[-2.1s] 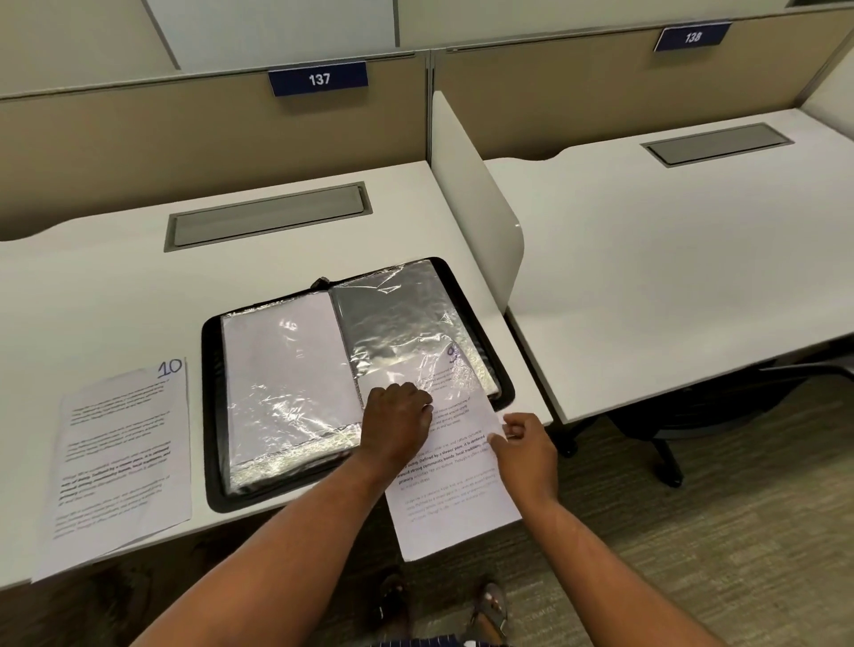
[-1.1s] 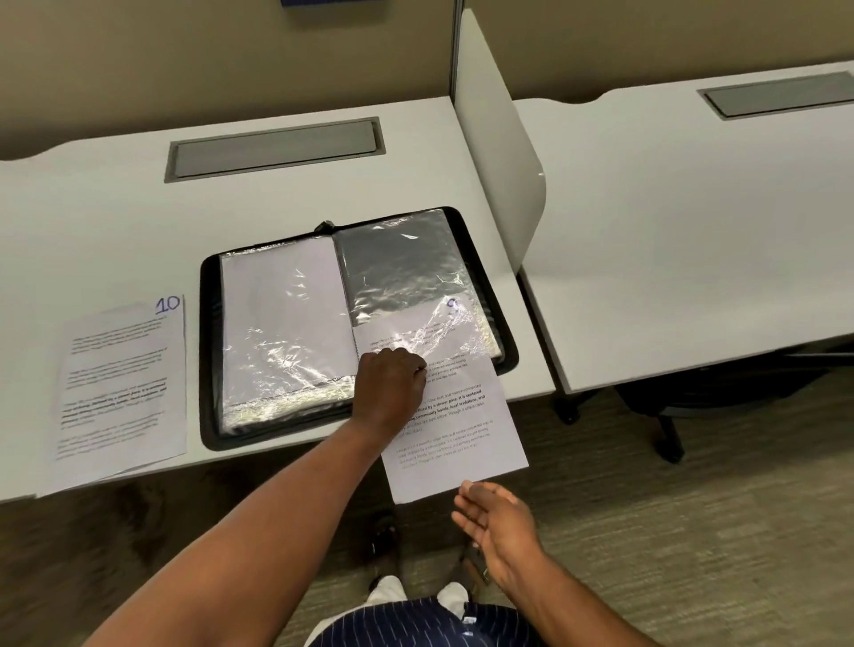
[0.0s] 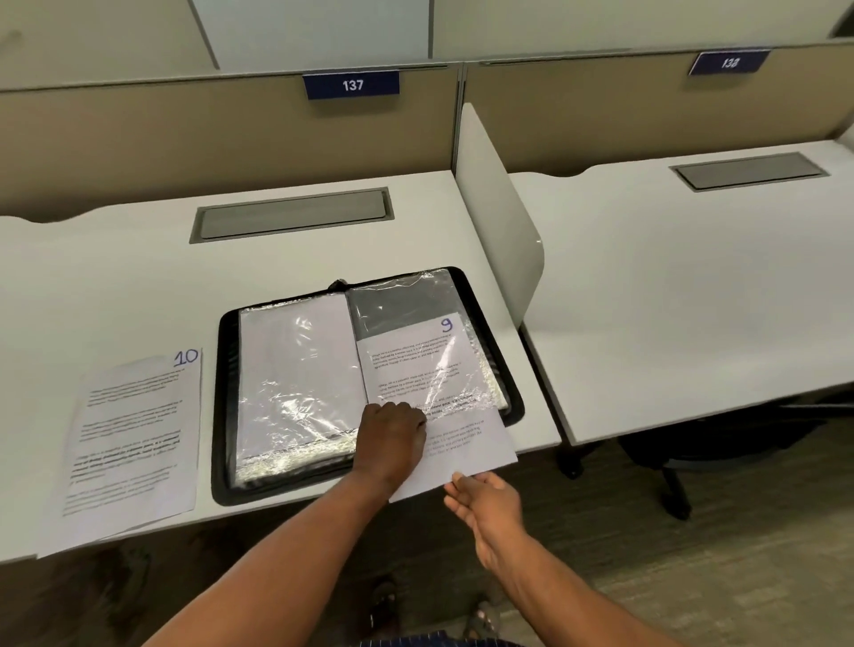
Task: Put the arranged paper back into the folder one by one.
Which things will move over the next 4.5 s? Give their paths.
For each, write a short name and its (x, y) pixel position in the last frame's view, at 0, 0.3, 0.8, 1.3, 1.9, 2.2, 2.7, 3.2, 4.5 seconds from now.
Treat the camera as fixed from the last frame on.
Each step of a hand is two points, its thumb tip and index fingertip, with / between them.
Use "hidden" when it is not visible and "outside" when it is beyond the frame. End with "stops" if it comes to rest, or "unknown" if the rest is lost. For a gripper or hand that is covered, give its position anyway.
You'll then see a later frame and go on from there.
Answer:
printed sheet numbered 9: (434, 400) (426, 392) (416, 352) (415, 344) (418, 342) (420, 341) (419, 338) (353, 328) (295, 367)
left hand: (420, 428)/(418, 429) (416, 427)/(414, 429) (413, 424)/(414, 425) (416, 432)/(417, 427) (420, 424)/(419, 420) (417, 422)/(415, 418) (423, 401)/(412, 391) (337, 357)/(337, 378) (234, 426)/(224, 390)
right hand: (456, 482)/(459, 477) (449, 473)/(452, 469) (434, 425)/(437, 422) (436, 409)/(434, 403) (440, 406)/(435, 401) (471, 411)/(467, 418) (460, 375)/(463, 376) (375, 377)/(369, 359) (287, 414)/(301, 372)

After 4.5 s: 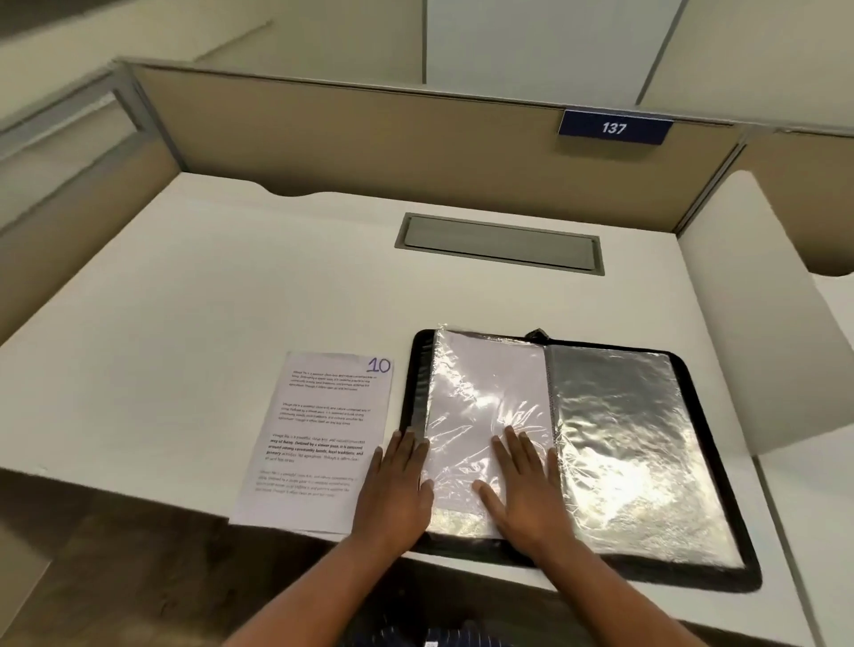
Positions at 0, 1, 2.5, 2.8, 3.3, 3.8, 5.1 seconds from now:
printed sheet numbered 10: (320, 438) (317, 445) (293, 434) (308, 461) (411, 512) (533, 554) (731, 618)
left hand: (428, 477)/(424, 432) (268, 460)/(248, 425) (227, 433)/(225, 442) (248, 449)/(238, 464) (360, 515)/(347, 528) (538, 592)/(530, 611) (650, 567)/(640, 535)
right hand: (479, 481)/(496, 434) (311, 518)/(343, 470) (334, 459)/(340, 441) (353, 488)/(354, 464) (452, 541)/(456, 520) (547, 635)/(552, 585) outside/(773, 619)

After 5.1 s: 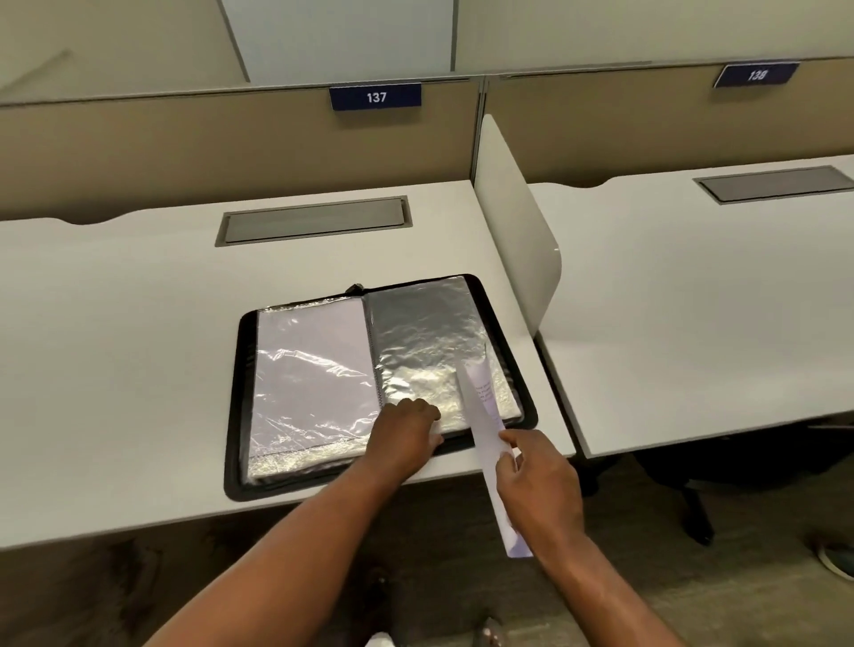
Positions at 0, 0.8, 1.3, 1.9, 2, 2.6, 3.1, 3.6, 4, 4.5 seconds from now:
printed sheet numbered 10: (494, 447) (524, 457) (520, 455) (482, 475) (481, 475) (478, 472) (463, 435) (449, 454) (457, 461) (459, 457)
left hand: (443, 435)/(438, 416) (437, 415)/(438, 421) (434, 413)/(432, 419) (425, 405)/(424, 407) (423, 405)/(424, 408) (425, 403)/(423, 399) (435, 412)/(436, 408) (445, 422)/(445, 413) (438, 433)/(438, 431) (441, 434)/(437, 437)
right hand: (504, 454)/(502, 431) (544, 476)/(535, 455) (537, 488)/(531, 465) (507, 524)/(495, 496) (505, 522)/(492, 496) (482, 493)/(472, 464) (461, 457)/(456, 431) (484, 436)/(482, 412) (524, 499)/(542, 474) (480, 562)/(479, 560)

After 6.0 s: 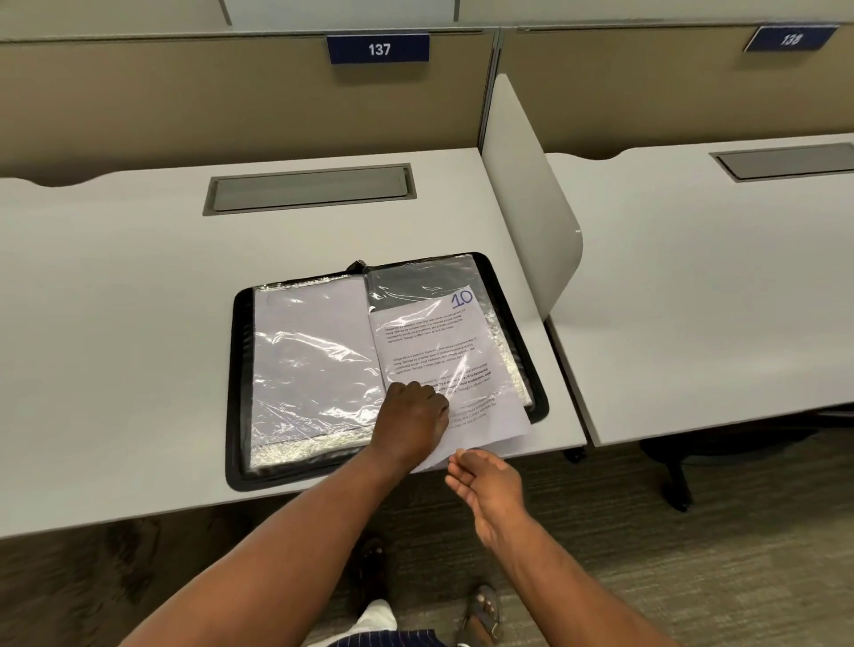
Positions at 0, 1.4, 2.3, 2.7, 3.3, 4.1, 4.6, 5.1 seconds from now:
printed sheet numbered 9: (315, 358) (315, 358) (315, 358) (315, 358) (339, 325) (322, 359) (317, 353) (309, 288)
printed sheet numbered 10: (444, 376) (437, 333) stops
left hand: (443, 409)/(437, 413) (423, 413)/(422, 402) (316, 409)/(287, 379) (283, 395)/(250, 386) (330, 359)/(310, 371) (302, 400)/(260, 390) (263, 379)/(256, 375) (310, 346)/(310, 341)
right hand: (458, 455)/(457, 455) (456, 423)/(451, 421) (467, 391)/(491, 379) (457, 385)/(469, 353) (316, 340)/(323, 354) (397, 367)/(390, 371) (318, 353)/(318, 358) (287, 320)/(300, 331)

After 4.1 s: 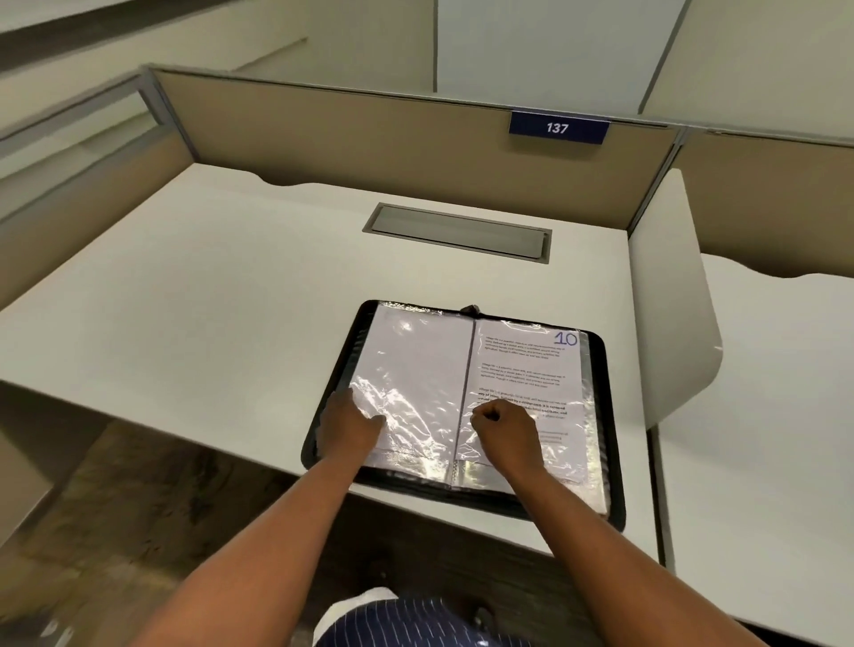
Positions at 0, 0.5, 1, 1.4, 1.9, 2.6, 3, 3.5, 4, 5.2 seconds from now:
printed sheet numbered 9: (411, 384) (409, 377) (423, 319) hidden hidden hidden hidden hidden hidden hidden
left hand: (382, 414)/(352, 391) (358, 382)/(354, 376) (406, 369)/(407, 365) (393, 388)/(378, 363) (383, 381)/(360, 366) (362, 382)/(350, 385) (384, 346)/(380, 352) (444, 367)/(449, 347) (501, 442)/(505, 400) (393, 390)/(346, 371)
right hand: (475, 418)/(467, 419) (410, 378)/(409, 382) (396, 340)/(403, 353) (546, 356)/(549, 345) (521, 418)/(544, 388) (480, 389)/(496, 369) (403, 331)/(417, 334) (485, 329)/(491, 308) (577, 392)/(570, 376) (560, 428)/(593, 404)

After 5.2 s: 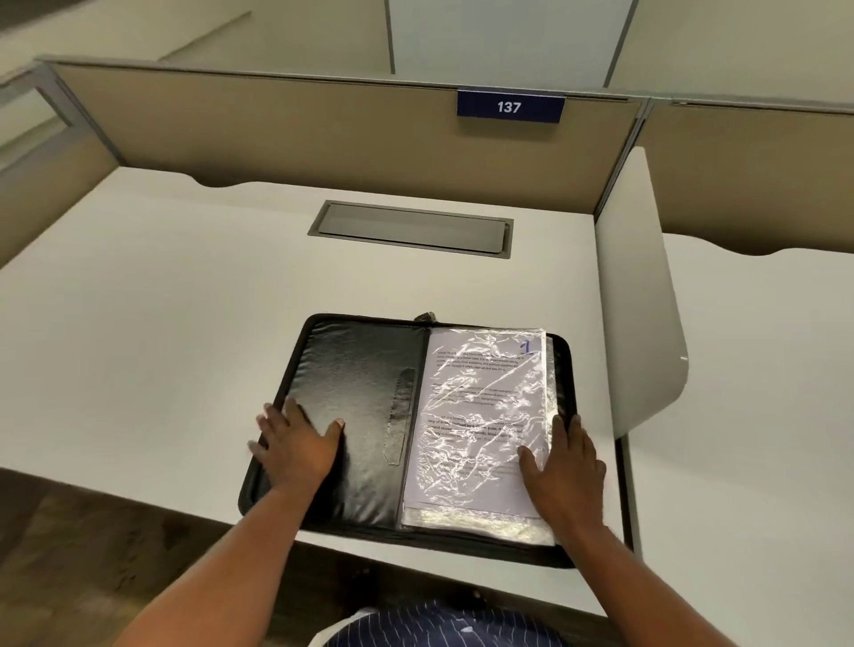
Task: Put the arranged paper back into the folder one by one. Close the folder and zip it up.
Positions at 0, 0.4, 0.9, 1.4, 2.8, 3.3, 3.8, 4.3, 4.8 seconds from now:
black zip folder with plastic sleeves: (414, 431) (386, 415) (353, 396) (417, 404) (465, 406) (457, 396) (458, 394) (462, 412) (461, 421)
left hand: (341, 420)/(288, 401) (264, 381)/(232, 376) (248, 309)/(271, 307) (435, 400)/(444, 345) (403, 317)/(399, 296) (399, 307)/(402, 304) stops
right hand: (524, 450)/(559, 420) (488, 434)/(524, 407) (436, 384)/(468, 358) (447, 366)/(464, 322) (457, 322)/(459, 304) (425, 302)/(420, 297) (424, 301)/(420, 298) (495, 317)/(489, 312) (551, 350)/(546, 343)

